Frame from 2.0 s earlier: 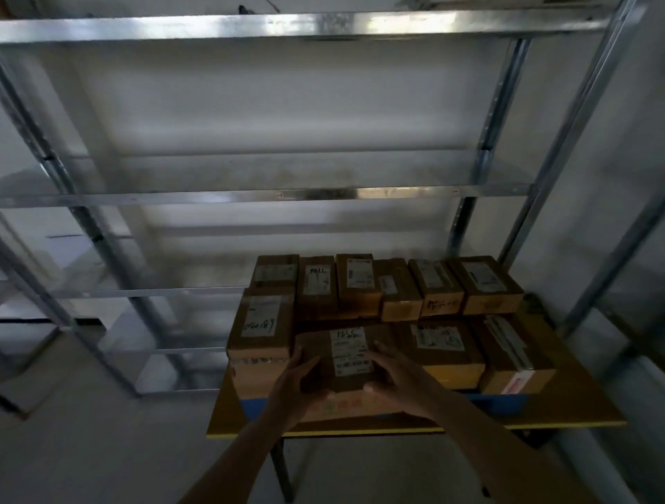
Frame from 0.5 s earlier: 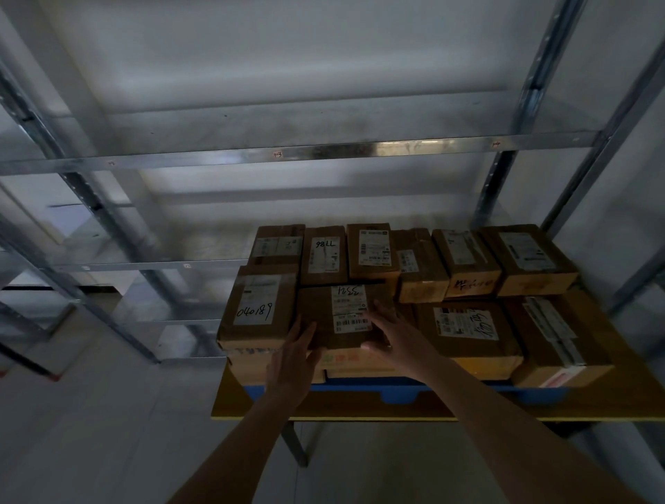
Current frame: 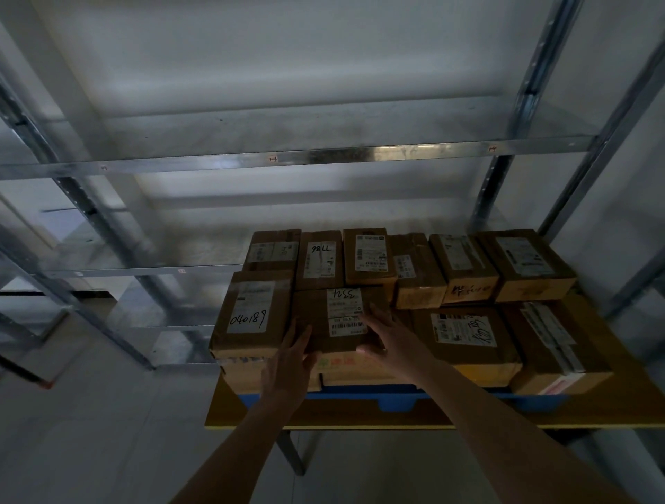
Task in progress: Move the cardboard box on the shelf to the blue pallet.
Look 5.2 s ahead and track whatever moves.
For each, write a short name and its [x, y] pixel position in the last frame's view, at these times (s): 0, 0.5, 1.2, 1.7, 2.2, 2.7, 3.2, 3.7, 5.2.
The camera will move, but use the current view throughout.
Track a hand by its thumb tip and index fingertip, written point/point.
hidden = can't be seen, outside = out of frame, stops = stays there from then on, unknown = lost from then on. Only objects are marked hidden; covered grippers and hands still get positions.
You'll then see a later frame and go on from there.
left hand: [316, 349]/[306, 321] [318, 350]/[303, 319] [406, 425]/[397, 366] unknown
right hand: [359, 348]/[360, 314] [359, 349]/[360, 313] [545, 488]/[551, 401] unknown

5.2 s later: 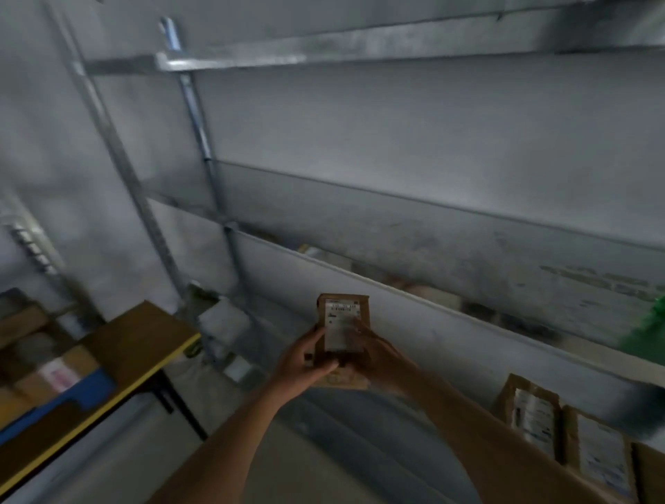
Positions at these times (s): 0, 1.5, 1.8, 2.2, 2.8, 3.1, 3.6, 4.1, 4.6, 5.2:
small cardboard box with white label: [343, 336] outside outside outside outside outside outside outside outside hidden
left hand: [335, 361]/[328, 323] outside outside outside outside outside outside outside outside [154, 371]/[187, 322]
right hand: [337, 365]/[332, 326] outside outside outside outside outside outside outside outside [211, 401]/[239, 342]

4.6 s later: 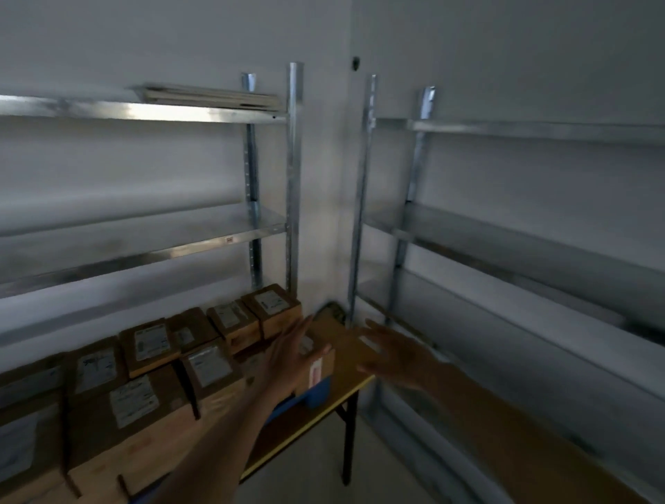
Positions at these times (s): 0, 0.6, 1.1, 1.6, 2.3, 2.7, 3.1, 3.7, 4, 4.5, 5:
taped narrow cardboard box with label: hidden outside outside outside outside outside outside outside outside outside [482, 379]
left hand: [336, 342]/[320, 313] outside/[616, 380] outside outside outside outside outside outside outside outside [519, 433]/[498, 391]
right hand: [366, 366]/[365, 326] outside outside outside outside outside outside outside outside outside [520, 424]/[493, 376]

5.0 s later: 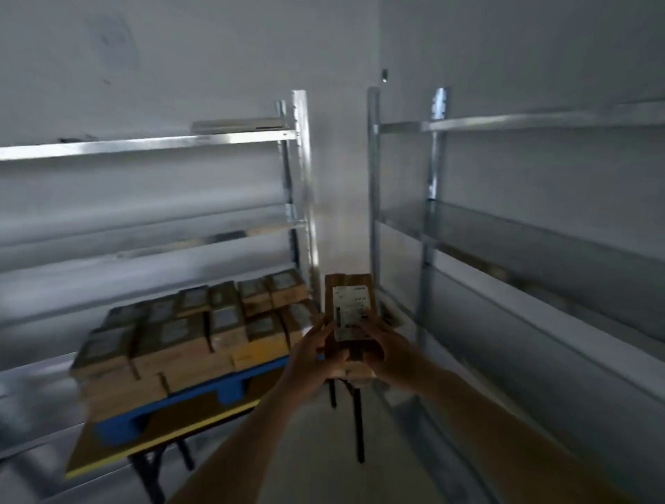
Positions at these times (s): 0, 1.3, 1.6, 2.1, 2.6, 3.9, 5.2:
taped narrow cardboard box with label: [351, 320] [265, 316] [263, 323] [259, 319] stops
left hand: [345, 349]/[336, 319] [263, 323]/[259, 307] [263, 332]/[254, 318] [259, 333]/[252, 318] [257, 328]/[253, 313] [256, 325]/[251, 313] [284, 298]/[278, 286]
right hand: [356, 347]/[346, 313] [268, 320]/[265, 309] [268, 327]/[265, 315] [264, 325]/[260, 313] [264, 322]/[260, 310] [264, 319]/[260, 308] [318, 305]/[321, 289]

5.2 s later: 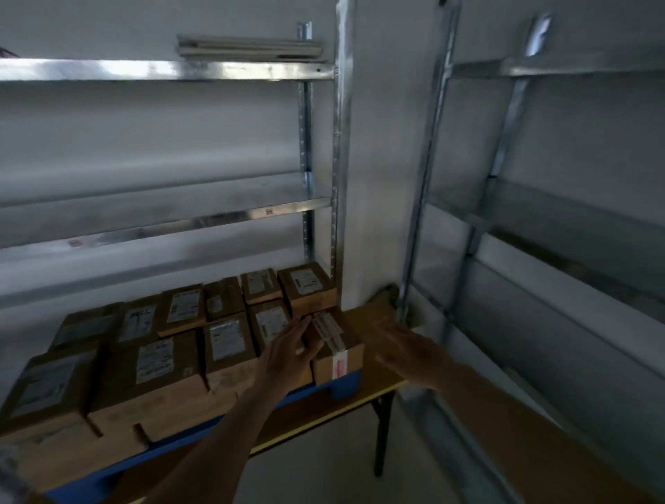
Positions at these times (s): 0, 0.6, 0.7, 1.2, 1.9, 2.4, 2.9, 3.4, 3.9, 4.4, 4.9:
labeled cardboard box with pink tape: hidden hidden hidden hidden hidden hidden hidden hidden outside [629, 453] [390, 340]
left hand: [326, 339]/[313, 313] outside outside unknown
right hand: [380, 352]/[380, 320] outside outside unknown

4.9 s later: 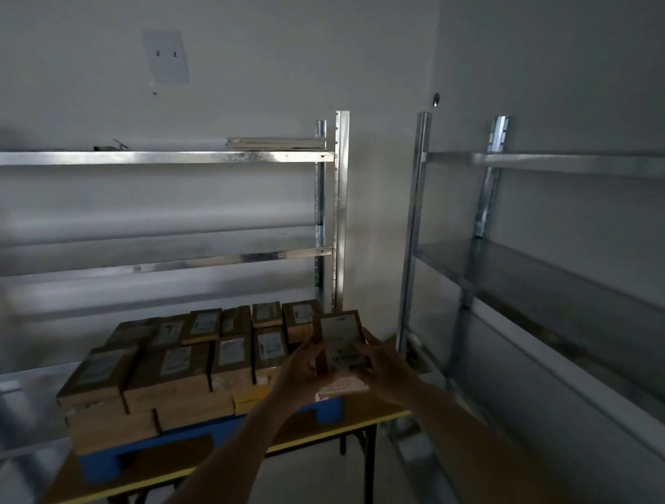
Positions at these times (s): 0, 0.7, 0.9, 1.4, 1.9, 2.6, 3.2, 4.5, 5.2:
labeled cardboard box with pink tape: [340, 351] [310, 363] [308, 363] [301, 355] [302, 351] [306, 353] [306, 353] hidden hidden
left hand: [338, 375]/[337, 340] [309, 370]/[301, 350] [306, 368]/[299, 349] [299, 358]/[292, 342] [298, 348]/[292, 337] [373, 373]/[366, 351] outside unknown
right hand: [349, 369]/[343, 343] [320, 360]/[314, 346] [317, 361]/[312, 347] [309, 357]/[305, 339] [316, 351]/[311, 329] [397, 384]/[410, 362] outside unknown

